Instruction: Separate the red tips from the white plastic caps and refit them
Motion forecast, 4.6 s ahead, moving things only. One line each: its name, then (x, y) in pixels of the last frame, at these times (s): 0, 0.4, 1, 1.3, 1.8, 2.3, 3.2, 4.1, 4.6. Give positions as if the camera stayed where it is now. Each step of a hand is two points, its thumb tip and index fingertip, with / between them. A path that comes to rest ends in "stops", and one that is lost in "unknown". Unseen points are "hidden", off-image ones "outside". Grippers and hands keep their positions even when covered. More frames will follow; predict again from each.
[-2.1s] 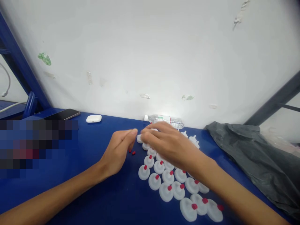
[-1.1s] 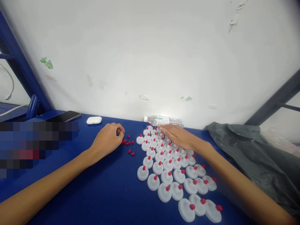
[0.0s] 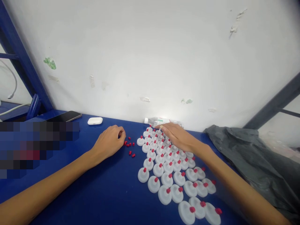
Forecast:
white plastic cap: hidden hidden (145, 135) (141, 134) (140, 132) (160, 122) hidden hidden hidden
left hand: (123, 133)/(124, 137) (120, 127)/(123, 133) (136, 137)/(135, 135) (138, 138)/(138, 133) (138, 132)/(132, 137) (125, 122)/(118, 137) (128, 136)/(130, 138) (137, 134)/(135, 135) (130, 128)/(124, 141)
right hand: (162, 128)/(157, 133) (152, 124)/(149, 129) (144, 130)/(136, 126) (136, 137)/(129, 130) (137, 136)/(134, 132) (155, 121)/(154, 119) (153, 125)/(149, 124) (142, 139)/(136, 130) (140, 137)/(134, 133)

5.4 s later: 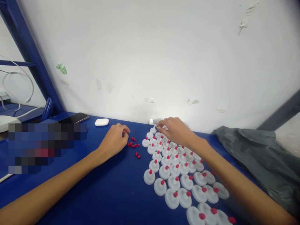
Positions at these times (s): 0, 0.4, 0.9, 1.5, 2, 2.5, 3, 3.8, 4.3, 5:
white plastic cap: hidden (158, 127) (148, 140) (146, 135) (172, 124) hidden hidden hidden hidden hidden
left hand: (125, 134)/(129, 133) (126, 133)/(129, 135) (142, 141)/(141, 144) (141, 134)/(135, 146) (130, 128)/(127, 136) (127, 137)/(128, 138) (128, 138)/(129, 140) (131, 129)/(134, 132) (145, 146)/(145, 148) (131, 131)/(131, 135)
right hand: (158, 129)/(156, 130) (160, 127)/(160, 127) (143, 144)/(144, 133) (142, 140)/(141, 133) (166, 121)/(167, 120) (159, 131)/(158, 133) (167, 130)/(166, 131) (167, 127)/(166, 126) (145, 148)/(145, 137) (166, 132)/(167, 131)

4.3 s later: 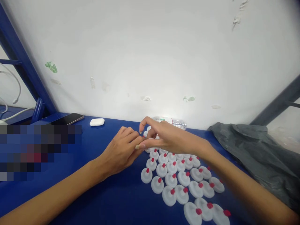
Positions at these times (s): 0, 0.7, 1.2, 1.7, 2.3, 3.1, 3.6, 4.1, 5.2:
white plastic cap: hidden hidden hidden (161, 130) (149, 137) (158, 133) hidden hidden hidden
left hand: (141, 145)/(142, 148) (127, 130)/(127, 135) (123, 134)/(126, 135) (123, 129)/(127, 133) (142, 143)/(140, 143) (124, 127)/(123, 134) (120, 133)/(123, 135) (120, 130)/(123, 135) (130, 132)/(133, 135)
right hand: (140, 147)/(141, 136) (163, 130)/(164, 129) (163, 137)/(164, 136) (160, 130)/(160, 129) (144, 143)/(142, 131) (157, 130)/(158, 130) (158, 135)/(158, 137) (151, 136)/(151, 136) (144, 136)/(143, 139)

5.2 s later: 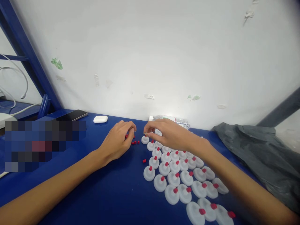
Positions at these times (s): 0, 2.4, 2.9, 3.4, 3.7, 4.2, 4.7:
white plastic cap: (145, 139) (145, 139) (145, 139) (145, 139) (145, 139) (158, 142) (159, 144)
left hand: (133, 129)/(136, 133) (130, 134)/(138, 135) (133, 131)/(137, 135) (139, 136)/(145, 131) (142, 140)/(148, 139) (155, 148)/(155, 148) (155, 145)/(153, 152)

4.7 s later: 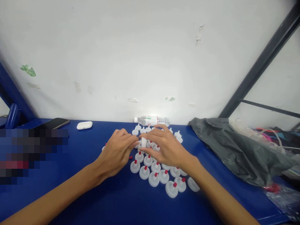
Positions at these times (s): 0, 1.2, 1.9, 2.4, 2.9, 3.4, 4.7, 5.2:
clear plastic bag of red tips: (284, 201) (284, 201) (284, 201) (284, 201) (291, 198) (292, 196) outside outside
left hand: (137, 141)/(136, 148) (128, 144)/(128, 145) stops
right hand: (140, 151)/(138, 140) (182, 128)/(182, 131) outside outside (285, 194)/(269, 182) (284, 189)/(277, 188) outside outside

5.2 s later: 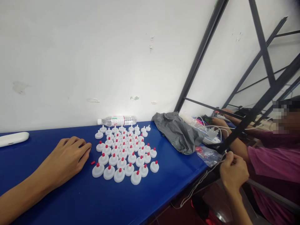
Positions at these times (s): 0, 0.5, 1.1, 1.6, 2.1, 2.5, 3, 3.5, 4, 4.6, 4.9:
white plastic cap: (99, 135) (99, 135) (99, 135) (92, 142) (96, 141) (91, 136) (107, 131) hidden hidden hidden hidden
left hand: (87, 149)/(89, 150) (88, 149)/(88, 151) (94, 151)/(100, 145) (80, 138)/(82, 140) (84, 142)/(84, 150) (77, 131)/(67, 148) (92, 149)/(95, 150) (91, 156)/(89, 157) (91, 157)/(89, 155) (89, 150)/(91, 152) (89, 149)/(92, 149)
right hand: (230, 155)/(228, 154) (187, 127)/(189, 124) (114, 134)/(111, 131) (91, 141)/(89, 142) (86, 149)/(83, 145) (90, 136)/(85, 131) (101, 133)/(98, 131) (95, 144)/(99, 144) (99, 136)/(100, 139) (110, 136)/(109, 135) (107, 133)/(108, 132)

